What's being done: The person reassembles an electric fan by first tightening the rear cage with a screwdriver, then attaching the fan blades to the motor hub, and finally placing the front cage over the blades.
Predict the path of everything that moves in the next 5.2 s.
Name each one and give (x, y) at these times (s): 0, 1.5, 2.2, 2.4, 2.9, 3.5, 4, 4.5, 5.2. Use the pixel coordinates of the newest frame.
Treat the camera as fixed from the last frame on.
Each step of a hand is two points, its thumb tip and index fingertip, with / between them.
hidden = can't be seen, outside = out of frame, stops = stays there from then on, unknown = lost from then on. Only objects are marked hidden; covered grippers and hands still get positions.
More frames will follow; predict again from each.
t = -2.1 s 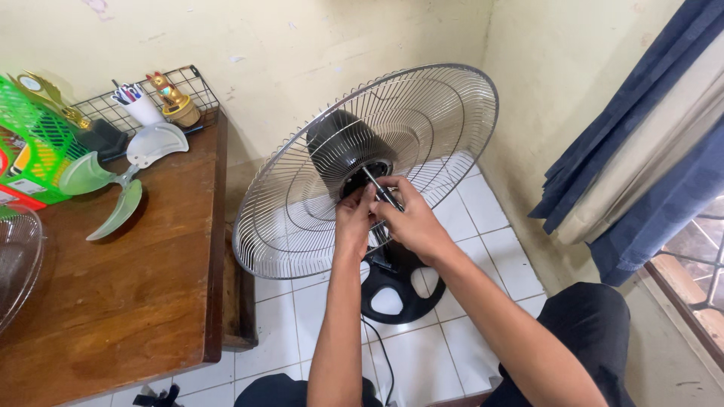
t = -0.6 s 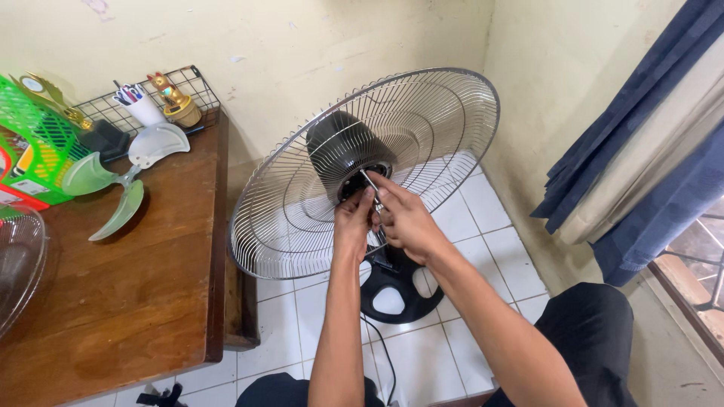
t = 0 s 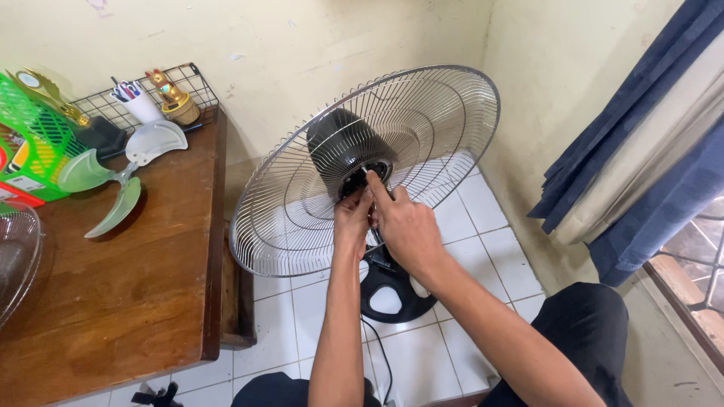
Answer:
black-handled screwdriver: (374, 185) (519, 158) (512, 170) (513, 175) (518, 176) (417, 250) (394, 265) (394, 265) (394, 257)
left hand: (370, 188)/(379, 191) (291, 267)/(290, 270) (259, 239)/(263, 235) (260, 238)/(264, 235) (265, 249)/(266, 244) (401, 281)/(391, 261) (384, 281)/(380, 265) (378, 277)/(382, 266) (393, 269)/(393, 258)
right hand: (378, 210)/(374, 172) (497, 158)/(512, 140) (492, 169)/(503, 174) (491, 174)/(503, 178) (497, 175)/(508, 174) (418, 252)/(412, 246) (410, 255)/(405, 248) (412, 256)/(408, 251) (405, 252)/(405, 238)

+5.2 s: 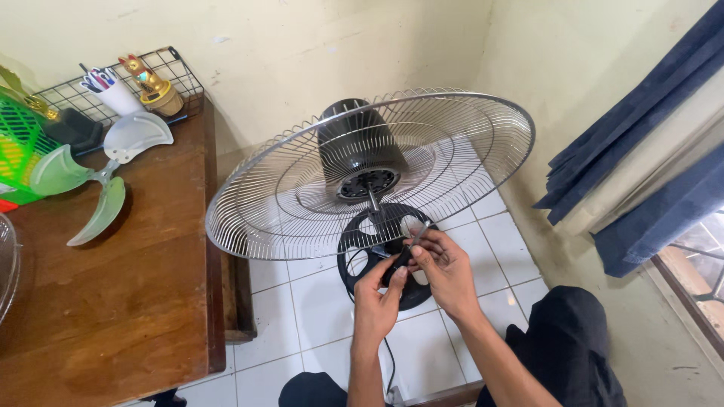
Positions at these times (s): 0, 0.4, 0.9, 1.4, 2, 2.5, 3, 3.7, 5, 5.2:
black-handled screwdriver: (404, 256) (391, 248) (391, 257) (366, 263) (219, 311) (205, 261) (193, 247) (191, 264) (199, 267) (205, 273)
left hand: (404, 269)/(403, 256) (391, 270)/(384, 254) (388, 279)/(385, 265) (362, 287)/(355, 266) (185, 345)/(192, 313) (182, 292)/(179, 268) (168, 261)/(163, 244) (160, 271)/(158, 260) (173, 278)/(171, 266) (174, 279)/(176, 269)
right hand: (416, 250)/(415, 234) (396, 255)/(396, 234) (396, 265)/(393, 247) (370, 277)/(366, 252) (193, 327)/(203, 294) (179, 271)/(193, 254) (177, 236)/(191, 231) (187, 258)/(188, 254) (190, 273)/(191, 253) (194, 273)/(197, 260)

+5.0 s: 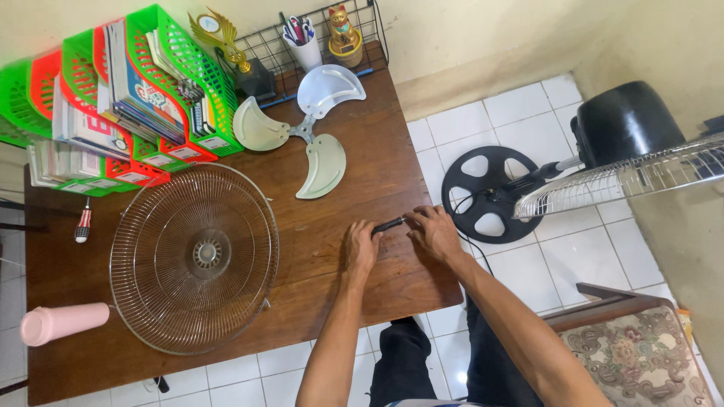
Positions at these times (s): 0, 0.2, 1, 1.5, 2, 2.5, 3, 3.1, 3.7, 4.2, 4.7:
left hand: (381, 235)/(376, 224) (383, 236)/(382, 227) (386, 237)/(382, 231) (392, 243)/(385, 235) (390, 244)/(384, 238) (394, 243)/(385, 241) (396, 244)/(383, 239) (396, 244)/(382, 238) (338, 218)/(324, 215) (309, 191)/(314, 195) (313, 189)/(311, 183)
right hand: (409, 233)/(407, 215) (409, 232)/(408, 221) (410, 228)/(408, 218) (406, 234)/(401, 217) (407, 242)/(403, 218) (403, 250)/(401, 227) (406, 251)/(405, 225) (408, 252)/(406, 225) (391, 235)/(396, 209) (347, 196)/(352, 185) (355, 219)/(356, 211)

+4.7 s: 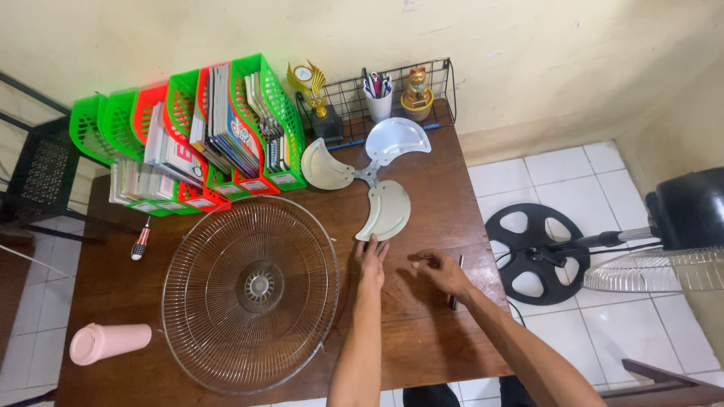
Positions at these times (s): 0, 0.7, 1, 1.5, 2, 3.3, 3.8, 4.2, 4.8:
silver three-blade fan propeller: (368, 174) (391, 179) (440, 190) (559, 214) (679, 267) (705, 261) outside (721, 265) (721, 305)
left hand: (374, 230)/(370, 223) (391, 262)/(381, 248) (406, 289)/(407, 271) (457, 307)/(458, 280) (553, 333)/(557, 315) (550, 274)/(553, 259) (571, 272)/(564, 246) (559, 291)/(545, 266) (603, 355)/(581, 332)
right hand: (415, 264)/(415, 256) (460, 269)/(457, 260) (484, 264)/(479, 244) (579, 305)/(565, 277) (680, 370)/(662, 338) outside outside outside outside

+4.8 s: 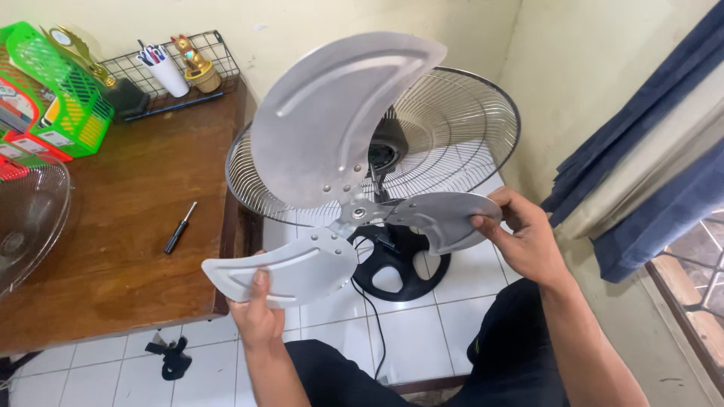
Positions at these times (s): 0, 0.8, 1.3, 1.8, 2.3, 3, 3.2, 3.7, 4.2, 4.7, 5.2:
silver three-blade fan propeller: (359, 213) (399, 243) (410, 256) (407, 260) (395, 267) (399, 263) (401, 264) (399, 264) (410, 268) (403, 271) (370, 270)
left hand: (262, 275)/(257, 257) (312, 282)/(313, 268) (329, 283)/(344, 270) (401, 284)/(393, 256) (388, 283)/(380, 258) (394, 276)/(390, 272) (396, 278)/(391, 272) (394, 277)/(386, 260) (402, 274)/(397, 272) (405, 290)/(384, 264) (366, 285)/(372, 260)
right hand: (473, 222)/(478, 214) (412, 259)/(414, 235) (426, 272)/(426, 255) (429, 270)/(420, 257) (418, 266)/(416, 248) (408, 283)/(419, 256) (413, 271)/(424, 253) (420, 269)/(417, 259) (430, 274)/(427, 265) (423, 294)/(424, 279) (383, 304)/(376, 291)

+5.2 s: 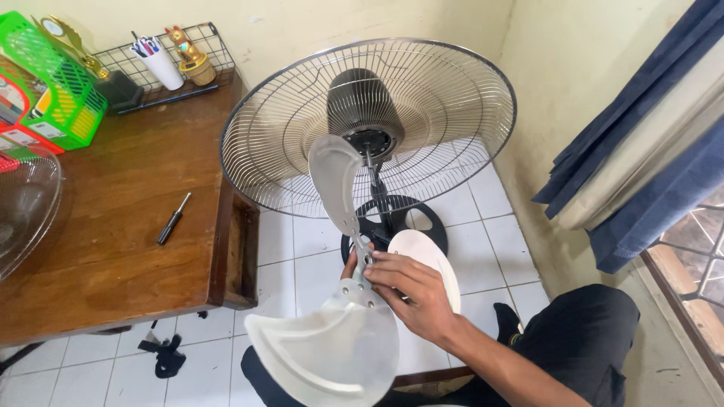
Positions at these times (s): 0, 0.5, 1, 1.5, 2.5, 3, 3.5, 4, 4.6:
silver three-blade fan propeller: (363, 256) (339, 265) (354, 238) (388, 244) (369, 183) (372, 181) stops
left hand: (359, 272)/(366, 248) (345, 282)/(333, 253) (339, 247)/(341, 228) (373, 242)/(380, 235) (367, 188)/(372, 183) (368, 188)/(377, 177) (364, 182)/(374, 179) stops
right hand: (375, 288)/(368, 274) (362, 290)/(353, 270) (388, 265)/(396, 226) (394, 263)/(400, 248) (383, 184)/(385, 174) (385, 177)/(386, 167) (384, 177)/(389, 169) (377, 182)/(384, 185) (383, 180)/(392, 179)

